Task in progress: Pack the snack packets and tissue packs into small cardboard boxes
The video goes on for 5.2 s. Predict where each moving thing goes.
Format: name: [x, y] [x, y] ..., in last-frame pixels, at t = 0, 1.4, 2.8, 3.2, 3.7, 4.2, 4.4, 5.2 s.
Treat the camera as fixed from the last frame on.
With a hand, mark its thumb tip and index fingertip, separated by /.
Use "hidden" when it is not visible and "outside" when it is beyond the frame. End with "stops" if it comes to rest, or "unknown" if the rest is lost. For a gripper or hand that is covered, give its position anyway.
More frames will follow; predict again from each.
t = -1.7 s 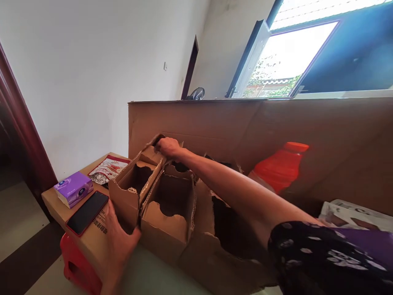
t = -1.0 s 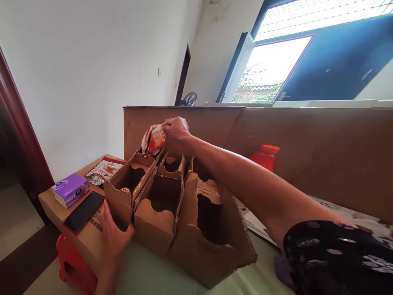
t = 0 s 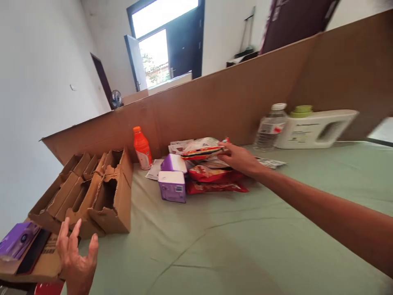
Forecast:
red and clear snack bag: [203, 148] [210, 150] [210, 150] [210, 150] [210, 150] [210, 150] [210, 150] [386, 186]
small cardboard box: [112, 202] [207, 238] [229, 234] [225, 233] [224, 231] [230, 226] [232, 227] [228, 222]
left hand: [93, 231]/[82, 218] [194, 274]/[171, 242] [200, 286]/[187, 252] [195, 275]/[186, 249] [193, 275]/[184, 250] [194, 257]/[189, 240] [196, 259]/[190, 243] [192, 253]/[177, 228]
right hand: [218, 153]/[213, 146] outside/[273, 251] outside/[307, 272] outside/[290, 267] outside/[285, 263] [324, 277]/[295, 254] [319, 218]/[296, 209] [336, 149]/[386, 162]

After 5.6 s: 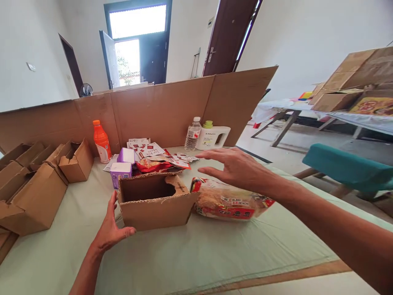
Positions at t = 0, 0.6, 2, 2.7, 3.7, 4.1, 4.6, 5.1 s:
red and clear snack bag: [230, 202] [230, 202] [236, 101] hidden [158, 187] [158, 187] [158, 187] hidden
small cardboard box: [156, 202] [155, 201] [155, 200] [159, 208] [161, 197] [161, 195] [159, 196] [158, 197]
left hand: [134, 228]/[115, 191] [136, 223]/[123, 190] [128, 208]/[138, 208] [128, 212]/[136, 215] [132, 202]/[127, 184] [133, 201]/[135, 193] [134, 198]/[134, 197] [137, 197]/[138, 185]
right hand: [194, 171]/[189, 163] [182, 185]/[185, 193] [221, 139]/[216, 148] unknown

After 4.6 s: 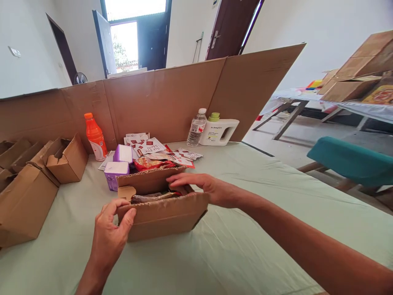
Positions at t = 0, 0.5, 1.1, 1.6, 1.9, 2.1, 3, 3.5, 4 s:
small cardboard box: [161, 207] [160, 207] [158, 209] [161, 212] [189, 235] [211, 231] [262, 147] hidden hidden
small cardboard box: [26, 206] [26, 206] [26, 206] [26, 206] [26, 206] [26, 206] [26, 206] [26, 206] [57, 233]
left hand: [130, 209]/[131, 208] [134, 206]/[135, 192] [136, 224]/[139, 208] [130, 216]/[137, 200] [132, 243]/[144, 225] unknown
right hand: [184, 194]/[172, 187] [184, 217]/[167, 189] [190, 224]/[168, 198] [180, 219]/[159, 187] [209, 257]/[174, 209] [250, 269]/[206, 216] [267, 140]/[282, 141] unknown

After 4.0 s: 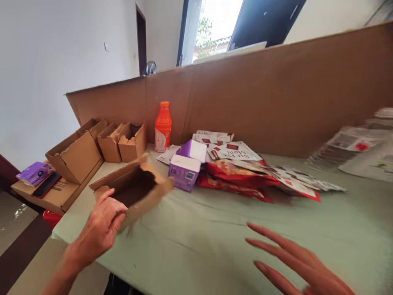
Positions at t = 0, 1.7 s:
small cardboard box: [132, 190] [203, 224]
red snack packet: [236, 172] [264, 174]
left hand: [118, 211]/[124, 212] [137, 231]/[140, 217]

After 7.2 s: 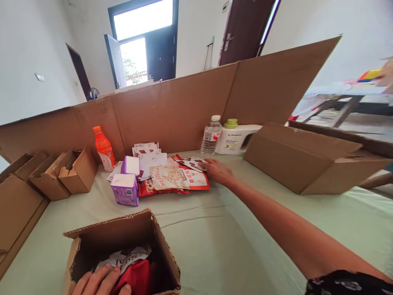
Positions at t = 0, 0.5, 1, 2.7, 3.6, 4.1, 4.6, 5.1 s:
small cardboard box: hidden outside [132, 293] [129, 274] [131, 290] [118, 291] [115, 285] [112, 278]
red snack packet: hidden [134, 294] [125, 289] [125, 289] [125, 289] [125, 289] [125, 289] hidden
white snack packet with brown squares: hidden [130, 268] [122, 263] [122, 263] [122, 263] [122, 263] [122, 263] hidden
white snack packet with brown squares: [195, 165] [170, 194] [126, 247] [127, 247] [127, 247] [127, 247] [127, 247] hidden
white snack packet with brown squares: [154, 162] [154, 162] [154, 162] [152, 142] [107, 255] [106, 254] [105, 261] hidden

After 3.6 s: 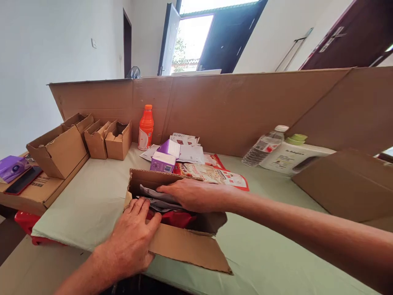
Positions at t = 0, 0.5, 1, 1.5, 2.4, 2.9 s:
small cardboard box: [175, 220] [174, 212] [173, 209] [171, 204] [157, 201] [347, 262]
white snack packet with brown squares: [157, 194] [153, 194] [167, 192] hidden hidden hidden
left hand: [147, 249]/[159, 218] [144, 240]/[162, 225] [137, 210]/[144, 198] [137, 198]/[141, 181] unknown
right hand: [176, 196]/[161, 196] [168, 199]/[160, 199] [207, 205]/[192, 204] [199, 212]/[186, 183] [198, 231]/[182, 203] outside

